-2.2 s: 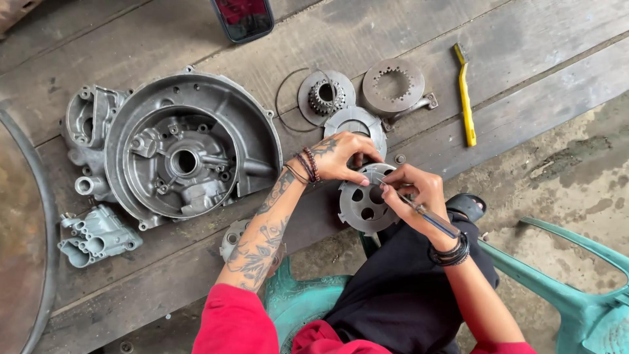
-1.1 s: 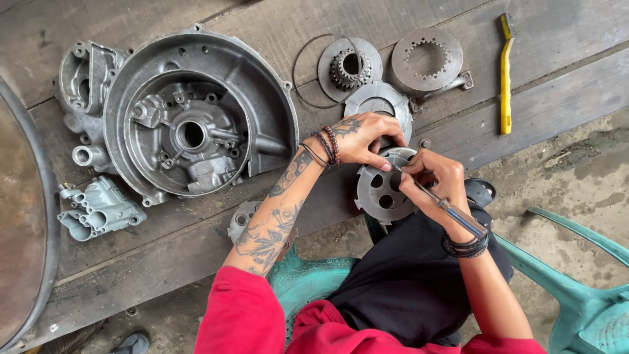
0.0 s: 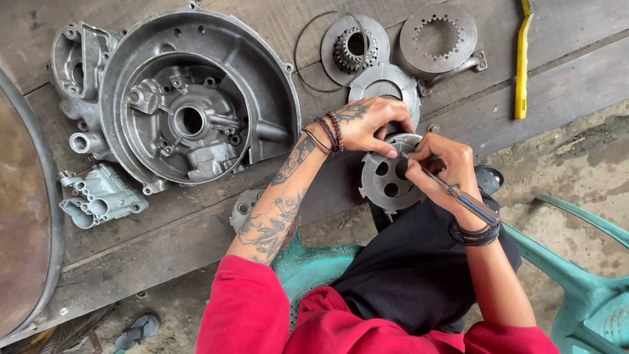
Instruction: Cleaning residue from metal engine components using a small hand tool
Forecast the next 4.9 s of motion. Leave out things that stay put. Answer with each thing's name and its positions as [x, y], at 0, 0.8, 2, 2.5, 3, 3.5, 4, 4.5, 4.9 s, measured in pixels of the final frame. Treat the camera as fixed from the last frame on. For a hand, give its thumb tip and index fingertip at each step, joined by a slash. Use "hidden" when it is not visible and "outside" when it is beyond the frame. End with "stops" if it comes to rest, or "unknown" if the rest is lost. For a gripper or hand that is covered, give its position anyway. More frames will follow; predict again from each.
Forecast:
tabbed metal clutch ring: [392, 180] [393, 181] [392, 181] [392, 181] [392, 183] [393, 175] [390, 174] [386, 172] [423, 283]
blue-handled screwdriver: [452, 191] [452, 191] [451, 189] [453, 189] [453, 192] [544, 189] [525, 264] [530, 321] outside
left hand: [397, 157]/[406, 135] [396, 157]/[406, 136] [396, 157]/[406, 136] [395, 157]/[405, 136] [394, 157]/[405, 135] [395, 156]/[407, 132] [384, 154]/[374, 125] [370, 174]/[362, 148] [406, 276]/[409, 243]
right hand: [414, 157]/[415, 161] [413, 158]/[414, 162] [411, 156]/[412, 161] [408, 156]/[411, 162] [407, 156]/[411, 162] [511, 144]/[513, 148] [494, 225]/[495, 223] [508, 279]/[508, 276] [563, 333]/[554, 323]

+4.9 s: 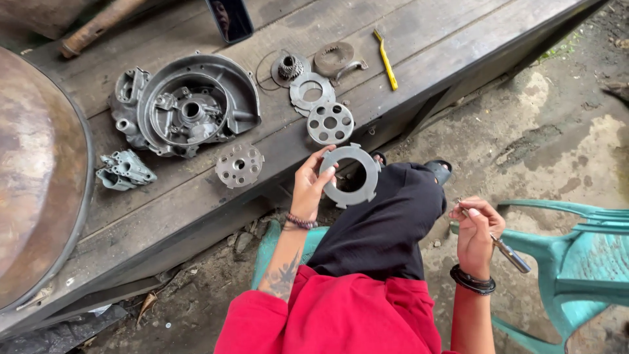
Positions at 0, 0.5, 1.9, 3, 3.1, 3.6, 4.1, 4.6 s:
tabbed metal clutch ring: [349, 175] [355, 242] [362, 218] [371, 211] [365, 207] [359, 196] [365, 195] [325, 182]
blue-handled screwdriver: [496, 242] [490, 243] [473, 252] [445, 260] [441, 262] [429, 254] [417, 247] [425, 242]
left hand: [334, 167]/[331, 147] [338, 224]/[351, 208] [348, 234]/[348, 204] [380, 225]/[361, 212] [371, 219]/[360, 205] [409, 243]/[352, 186] [403, 237]/[368, 183] [359, 208]/[325, 163]
right hand: [470, 208]/[463, 206] [476, 212]/[468, 208] [467, 219]/[472, 247] [435, 222]/[440, 253] [431, 222]/[437, 252] [422, 217]/[425, 246] [409, 215]/[417, 240] [417, 211]/[426, 234]

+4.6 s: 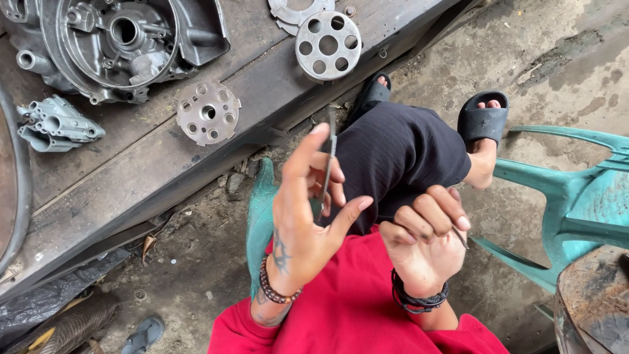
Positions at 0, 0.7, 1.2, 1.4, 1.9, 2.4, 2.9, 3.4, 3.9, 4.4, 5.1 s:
tabbed metal clutch ring: [326, 165] [347, 157] [289, 135] [287, 143] [310, 55] [326, 64] [331, 71] [326, 66] [326, 63] [328, 63] [332, 61]
blue-handled screwdriver: [459, 236] [447, 238] [465, 251] [460, 237] [484, 141] [439, 56] [364, 52] [372, 55] [374, 56] [375, 55] outside
left hand: [376, 201]/[324, 135] [411, 231]/[338, 130] [365, 185]/[269, 105] [332, 171]/[273, 106] [283, 60]/[291, 58] [308, 60]/[293, 48] [315, 55]/[308, 29] [318, 41]/[325, 17] [319, 40]/[327, 19] stops
right hand: [450, 190]/[461, 226] [441, 191]/[447, 230] [458, 197]/[467, 238] [454, 189]/[460, 226] [495, 105]/[472, 121] [396, 32]/[383, 44] [336, 41]/[341, 40] [334, 39]/[337, 37] [333, 41]/[338, 45] [333, 44]/[339, 45] outside

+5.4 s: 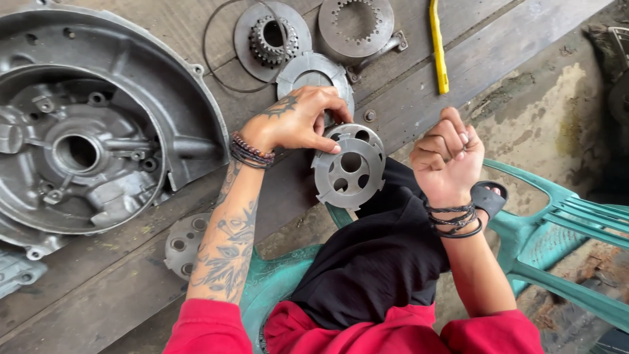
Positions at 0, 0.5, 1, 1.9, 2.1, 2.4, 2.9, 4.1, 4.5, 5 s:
blue-handled screwdriver: [465, 148] [438, 149] [404, 186] [392, 197] [395, 194] [398, 194] [398, 193] [396, 182] stops
right hand: [464, 136]/[465, 141] [377, 140]/[380, 127] [359, 155]/[361, 153] [356, 157]/[361, 162] [356, 158]/[364, 165] [355, 156]/[363, 164] [352, 157]/[358, 160] [355, 151]/[358, 152] stops

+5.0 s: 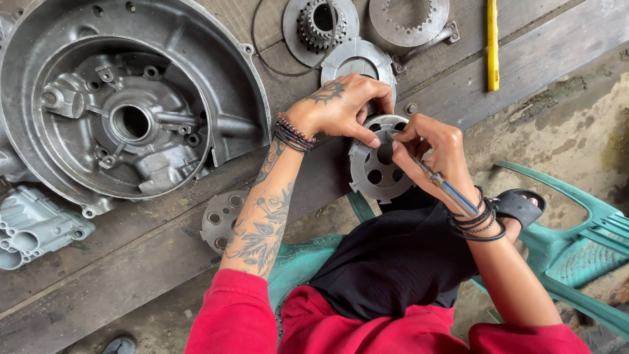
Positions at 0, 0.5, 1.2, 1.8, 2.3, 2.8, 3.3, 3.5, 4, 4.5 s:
right hand: [394, 141]/[398, 142] [395, 141]/[398, 142] [395, 142]/[397, 144] [396, 146]/[405, 154] stops

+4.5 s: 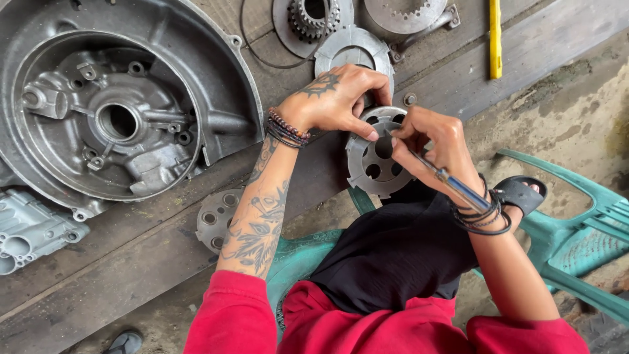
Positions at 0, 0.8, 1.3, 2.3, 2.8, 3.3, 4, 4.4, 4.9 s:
blue-handled screwdriver: [441, 174] [460, 152] [463, 136] [458, 146] [447, 179] [434, 181] [429, 184] [431, 183] [437, 183]
right hand: [393, 138]/[405, 146] [416, 109]/[417, 109] [401, 120]/[414, 131] [394, 126]/[408, 130] [398, 146]/[404, 145] [391, 141]/[397, 142] [395, 138]/[399, 141] stops

